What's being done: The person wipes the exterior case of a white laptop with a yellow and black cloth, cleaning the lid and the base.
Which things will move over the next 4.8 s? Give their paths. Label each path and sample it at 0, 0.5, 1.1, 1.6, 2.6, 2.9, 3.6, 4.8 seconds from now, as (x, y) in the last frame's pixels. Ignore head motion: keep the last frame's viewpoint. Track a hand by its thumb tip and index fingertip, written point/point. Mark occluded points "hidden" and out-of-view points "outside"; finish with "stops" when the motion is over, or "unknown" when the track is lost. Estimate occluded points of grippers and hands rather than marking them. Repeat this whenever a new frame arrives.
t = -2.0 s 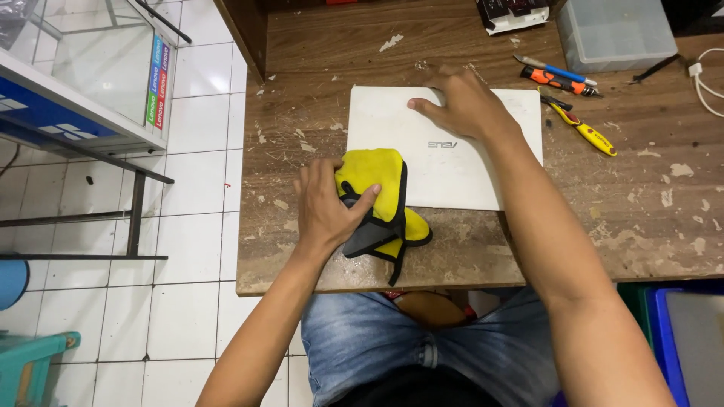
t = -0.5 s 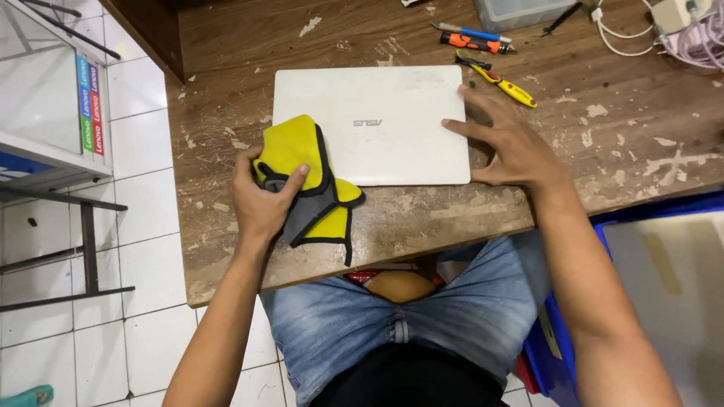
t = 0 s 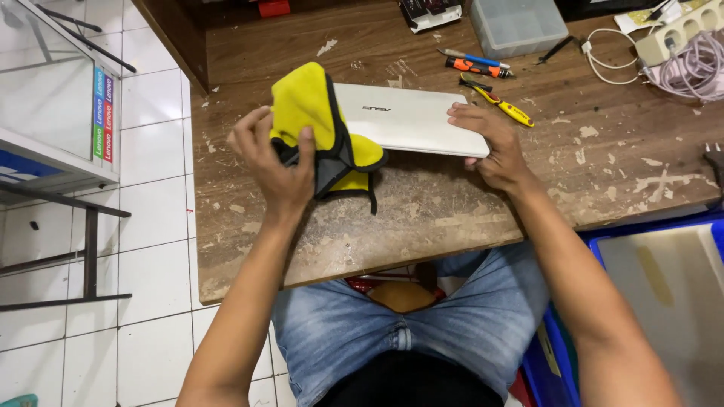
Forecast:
white ASUS laptop: (390, 118) (372, 109) (365, 113) (382, 115) (359, 112) (356, 139) (361, 154) (361, 154)
yellow and black cloth: (319, 133) (483, 133) (484, 138) (321, 132) (291, 92) (291, 107) (327, 128) (437, 196)
left hand: (310, 130)/(284, 118) (496, 163)/(455, 113) (473, 156)/(454, 120) (331, 142)/(303, 100) (288, 63)/(261, 52) (285, 84)/(273, 83) (328, 104)/(303, 87) (445, 184)/(434, 160)
right hand: (464, 169)/(449, 122) (479, 147)/(464, 115) (473, 140)/(466, 116) (471, 156)/(455, 119) (449, 43)/(453, 44) (426, 69)/(447, 88) (419, 86)/(449, 107) (444, 69)/(451, 86)

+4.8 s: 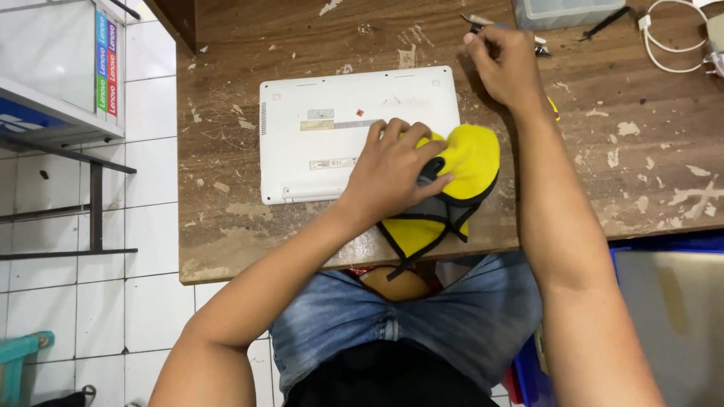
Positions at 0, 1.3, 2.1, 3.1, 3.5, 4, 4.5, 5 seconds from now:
yellow and black cloth: (441, 189) (310, 125) (441, 174) (317, 207) (409, 201) (431, 203) (314, 212) (382, 203)
left hand: (451, 177)/(442, 148) (307, 107)/(277, 81) (463, 182)/(452, 111) (316, 206)/(304, 167) (408, 202)/(407, 155) (417, 204)/(424, 159) (309, 209)/(300, 175) (379, 202)/(370, 161)
right hand: (468, 36)/(474, 58) (434, 71)/(443, 77) (439, 63)/(451, 74) (435, 70)/(448, 72) (430, 77)/(441, 79) (425, 112)/(432, 107) (420, 114)/(428, 112) (405, 137)/(401, 126)

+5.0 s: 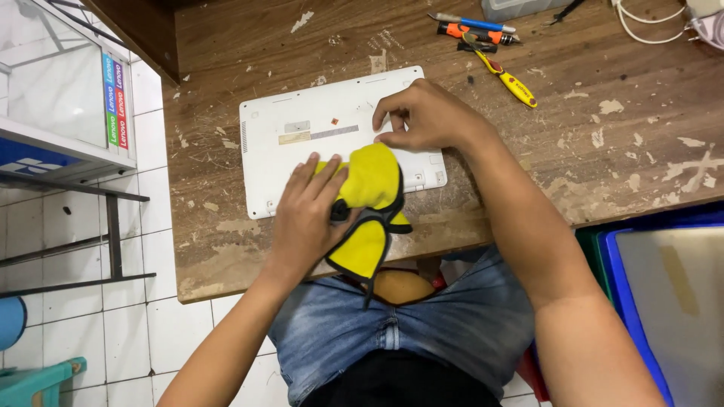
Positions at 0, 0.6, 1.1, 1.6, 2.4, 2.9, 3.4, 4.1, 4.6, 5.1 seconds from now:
yellow and black cloth: (364, 207) (462, 182) (407, 114) (300, 107) (304, 100) (304, 102) (315, 105) (323, 126) (291, 96) (269, 86)
left hand: (362, 206)/(347, 167) (461, 174)/(451, 138) (402, 108)/(389, 75) (293, 96)/(273, 77) (295, 86)/(271, 94) (292, 87)/(271, 95) (305, 92)/(285, 96) (317, 116)/(294, 101) (280, 93)/(253, 85) (257, 81)/(230, 84)
right hand: (382, 140)/(377, 129) (440, 49)/(447, 53) (457, 37)/(462, 41) (448, 35)/(451, 35) (418, 78)/(413, 65) (417, 78)/(413, 68) stops

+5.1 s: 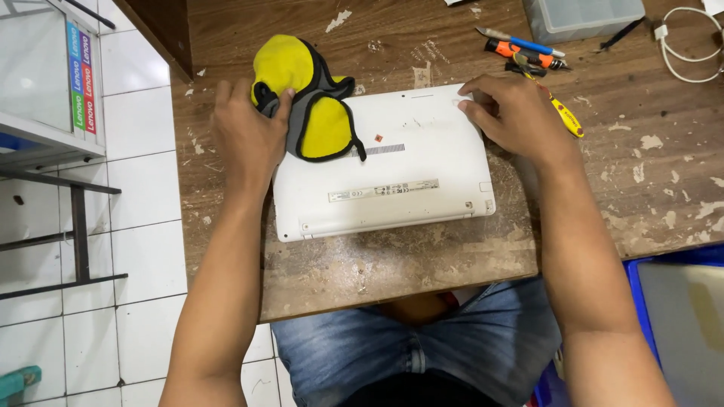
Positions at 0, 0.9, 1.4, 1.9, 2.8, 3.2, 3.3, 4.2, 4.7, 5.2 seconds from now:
yellow and black cloth: (303, 97) (338, 116) (323, 167) (325, 138) (356, 118) (368, 126) (396, 125) (380, 133) (449, 131) (489, 166)
left hand: (291, 91)/(260, 91) (330, 117)/(288, 102) (317, 189)/(284, 184) (314, 148)/(283, 141) (246, 51)/(284, 73) (267, 58)/(279, 85) (274, 61)/(281, 86) (275, 58)/(281, 85) (274, 63)/(284, 78) (278, 61)/(283, 71)
right hand: (467, 105)/(464, 96) (464, 107)/(461, 98) (466, 105)/(464, 97) (463, 104)/(463, 99) (310, 131)/(305, 106) (323, 110)/(312, 96) (346, 101)/(344, 92) (315, 111)/(313, 94) (393, 102)/(399, 84) (467, 115)/(481, 94)

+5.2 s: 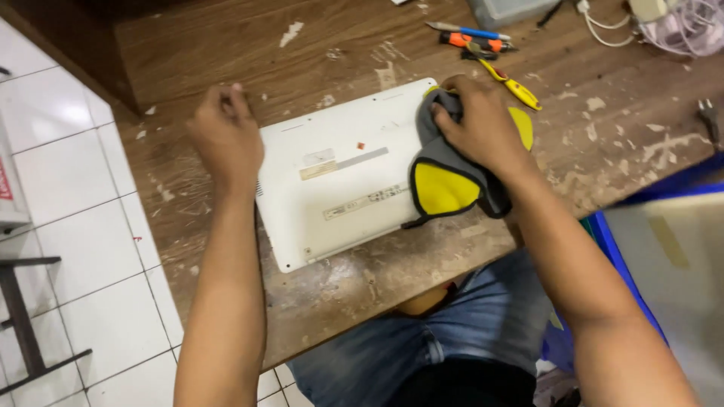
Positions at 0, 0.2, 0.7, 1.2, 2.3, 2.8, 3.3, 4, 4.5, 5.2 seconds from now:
yellow and black cloth: (466, 155) (489, 191) (484, 179) (480, 164) (452, 127) (359, 145) (444, 136) (331, 151) (309, 156) (315, 156)
left hand: (235, 89)/(242, 98) (242, 91)/(246, 100) (247, 88)/(256, 97) (244, 86)/(253, 106) (244, 86)/(256, 108) (227, 82)/(246, 109) (227, 79)/(254, 96) (183, 89)/(233, 86) (204, 83)/(228, 74) (200, 80)/(219, 66)
right hand: (436, 111)/(444, 88) (458, 149)/(465, 126) (451, 130)/(455, 109) (450, 115)/(455, 105) (401, 98)/(387, 86) (289, 139)/(266, 126) (404, 105)/(392, 88) (268, 144)/(241, 129) (259, 205)/(252, 195) (249, 185)/(236, 164)

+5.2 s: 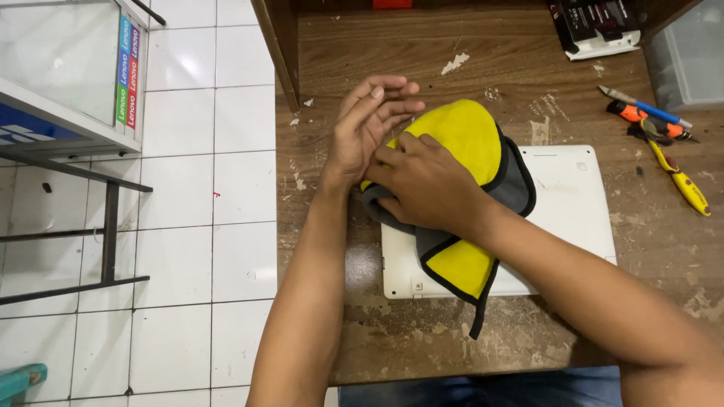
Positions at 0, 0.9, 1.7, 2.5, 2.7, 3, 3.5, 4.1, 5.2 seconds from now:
yellow and black cloth: (455, 192) (454, 206) (503, 252) (673, 256) (670, 235) (659, 191) (611, 161) (476, 148) (472, 173)
left hand: (384, 92)/(405, 84) (386, 93)/(405, 83) (397, 100)/(411, 91) (462, 153)/(459, 152) (465, 150)/(460, 154) (467, 141)/(458, 149) (406, 101)/(433, 117) (383, 103)/(417, 106) (387, 101)/(416, 109)
right hand: (378, 199)/(374, 176) (394, 256)/(379, 240) (440, 306)/(439, 313) (606, 261)/(601, 231) (611, 235)/(600, 197) (597, 185)/(576, 155) (551, 169)/(525, 141) (419, 173)/(405, 154) (437, 217)/(395, 197)

